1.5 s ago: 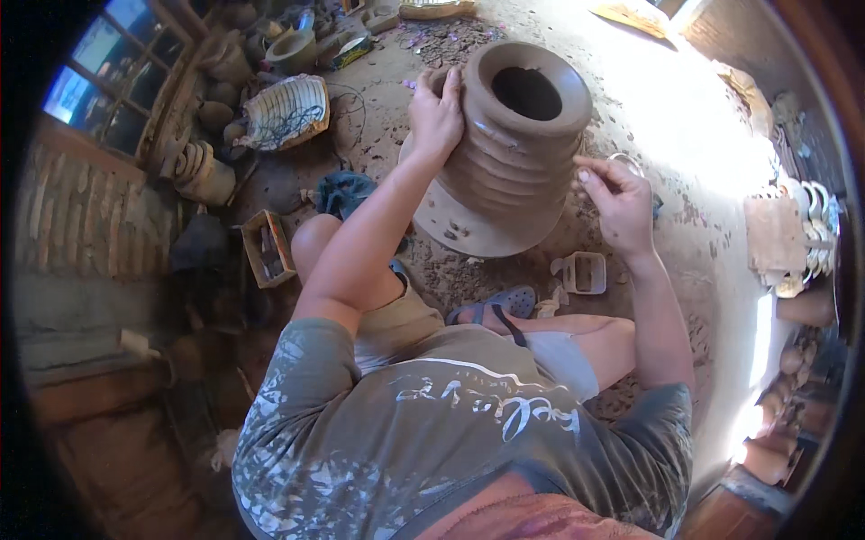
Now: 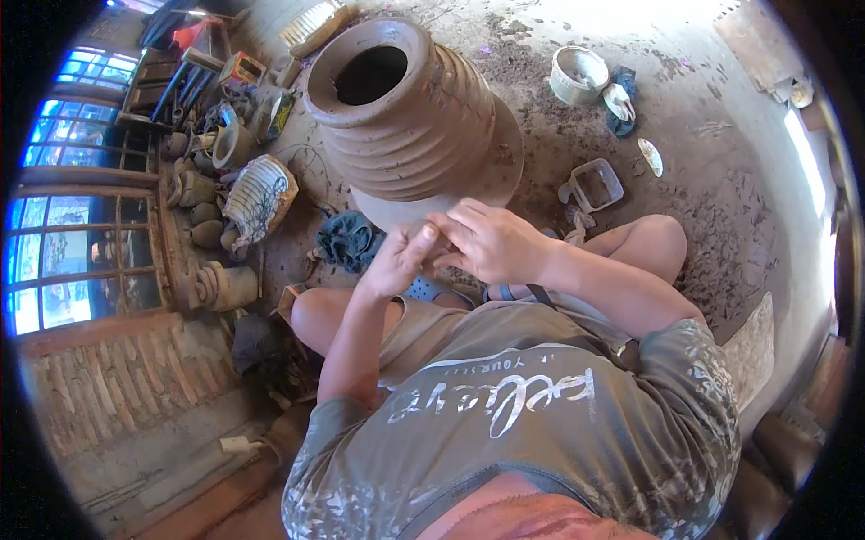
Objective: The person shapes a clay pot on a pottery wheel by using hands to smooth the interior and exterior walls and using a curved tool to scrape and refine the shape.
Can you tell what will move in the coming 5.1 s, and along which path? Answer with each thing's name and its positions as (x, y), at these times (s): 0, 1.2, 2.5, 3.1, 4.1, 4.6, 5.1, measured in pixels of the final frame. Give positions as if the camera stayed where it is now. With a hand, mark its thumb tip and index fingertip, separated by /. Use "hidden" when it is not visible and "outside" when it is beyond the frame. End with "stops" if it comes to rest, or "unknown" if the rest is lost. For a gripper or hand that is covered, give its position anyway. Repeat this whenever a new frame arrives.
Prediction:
small lump of clay: (430, 240) (427, 218) hidden hidden (308, 144) (297, 138) (295, 141)
left hand: (430, 228)/(449, 246) (449, 209)/(452, 217) (296, 86)/(306, 80) (292, 98)/(304, 91) (301, 131)/(312, 123) (292, 131)/(301, 119) (294, 132)/(296, 121)
right hand: (442, 267)/(437, 225) (469, 222)/(469, 208) (411, 120)/(446, 57) (463, 67)/(447, 48) (416, 183)/(436, 97) (452, 82)/(441, 65) (441, 143)/(422, 103)

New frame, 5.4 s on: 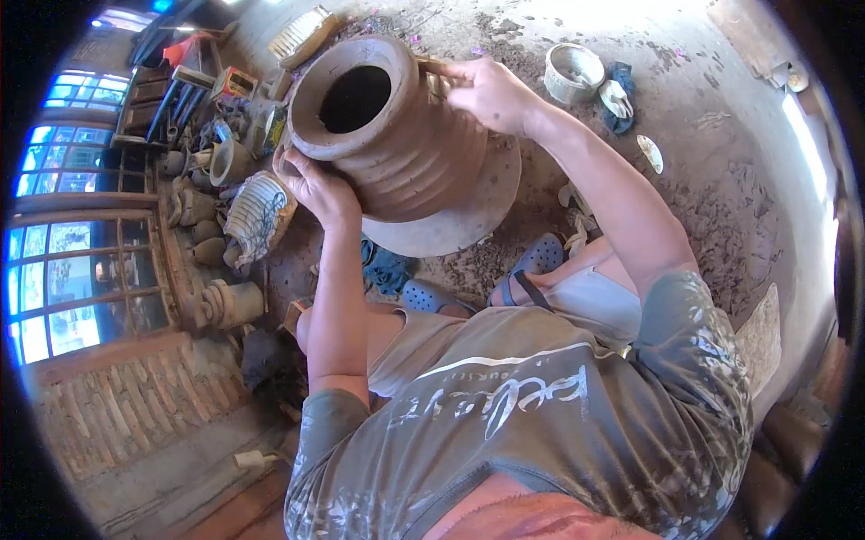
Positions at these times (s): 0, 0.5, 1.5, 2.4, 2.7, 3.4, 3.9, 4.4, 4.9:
small lump of clay: (286, 163) (288, 163) (423, 243) (441, 254) (442, 239) (312, 159) (307, 155) (304, 148) (293, 137)
left hand: (284, 154)/(291, 139) (285, 152)/(287, 140) (409, 226)/(435, 245) (467, 243)/(478, 255) (468, 236)/(476, 244) (314, 148)/(300, 151) (306, 142)/(299, 139) (302, 136)/(307, 129) (294, 123)/(307, 110)
right hand: (451, 99)/(424, 76) (450, 110)/(430, 87) (445, 254)/(432, 227) (481, 259)/(475, 246) (479, 246)/(471, 232) (446, 142)/(445, 128) (428, 163)/(420, 151) (406, 171)/(406, 162) (403, 164)/(430, 158)

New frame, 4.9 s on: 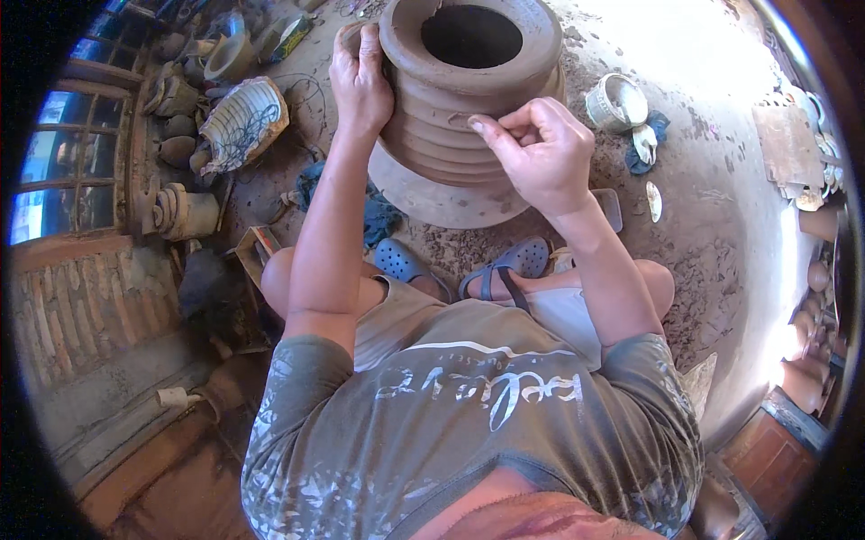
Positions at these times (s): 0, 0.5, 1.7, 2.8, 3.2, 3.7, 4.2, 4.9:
ribbed clay pot: (468, 89) (466, 90) (469, 74) (467, 86) (461, 79) (468, 72) (472, 76) (460, 80)
small lump of clay: (354, 42) (349, 37) (365, 91) (454, 207) hidden hidden hidden hidden
left hand: (368, 26)/(381, 21) (378, 37)/(380, 16) (369, 82)/(370, 64) (478, 226)/(462, 221) (473, 243)/(461, 219) (467, 246)/(459, 232) (402, 220)/(398, 206) (427, 235)/(423, 224)
right hand: (480, 124)/(512, 131) (578, 84)/(582, 80) (441, 194)/(476, 115) (526, 217)/(527, 208) (492, 171)/(494, 163) (452, 137)/(450, 131) (476, 137)/(475, 136) (534, 134)/(544, 87)

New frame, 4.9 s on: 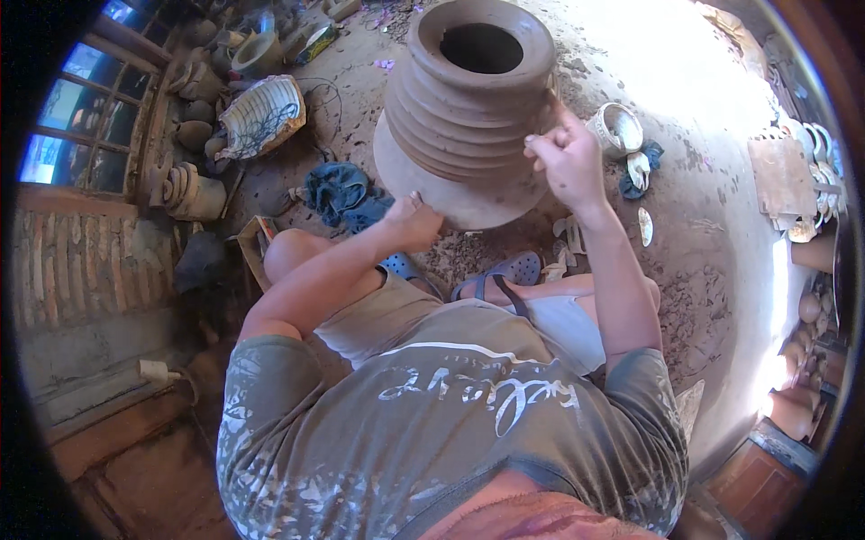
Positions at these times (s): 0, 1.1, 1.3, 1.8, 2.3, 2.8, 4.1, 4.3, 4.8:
left hand: (426, 237)/(422, 227) (484, 208)/(496, 241) (499, 222)/(499, 242) (451, 226)/(435, 208) (495, 241)/(485, 228) (507, 249)/(503, 235) (478, 252)/(472, 238) (469, 255)/(467, 242) (429, 235)/(424, 224)
right hand: (531, 140)/(544, 101) (499, 237)/(495, 217) (500, 236)/(500, 222) (541, 215)/(543, 205) (517, 158)/(517, 147) (476, 117)/(473, 110) (477, 121)/(476, 115) (465, 121)/(471, 122) (466, 125)/(471, 125)

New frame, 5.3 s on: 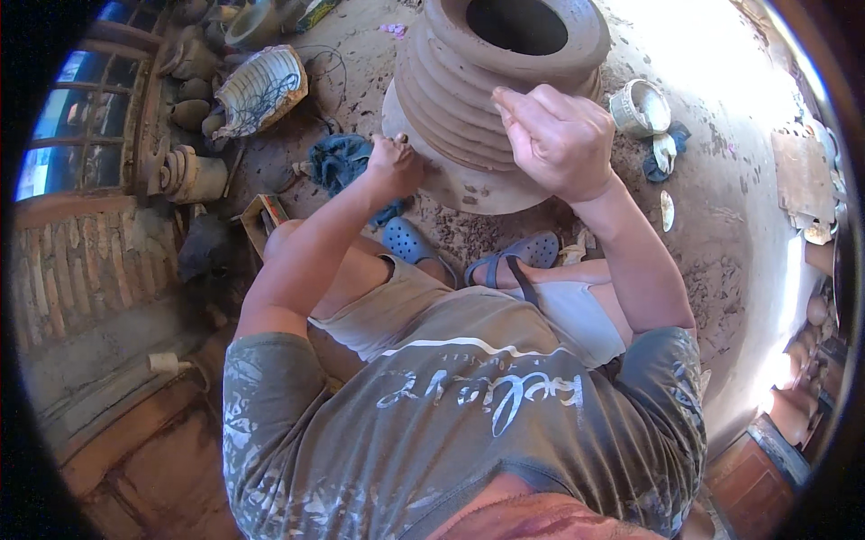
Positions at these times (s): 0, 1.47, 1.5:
ribbed clay pot: (497, 76) (513, 62) (513, 62)
round pottery wheel: (470, 182) (495, 148) (491, 151)
left hand: (409, 178)/(407, 170) (534, 226)/(543, 211) (532, 226)/(540, 210)
right hand: (511, 114)/(501, 101) (460, 165)/(467, 110) (450, 173)/(451, 130)

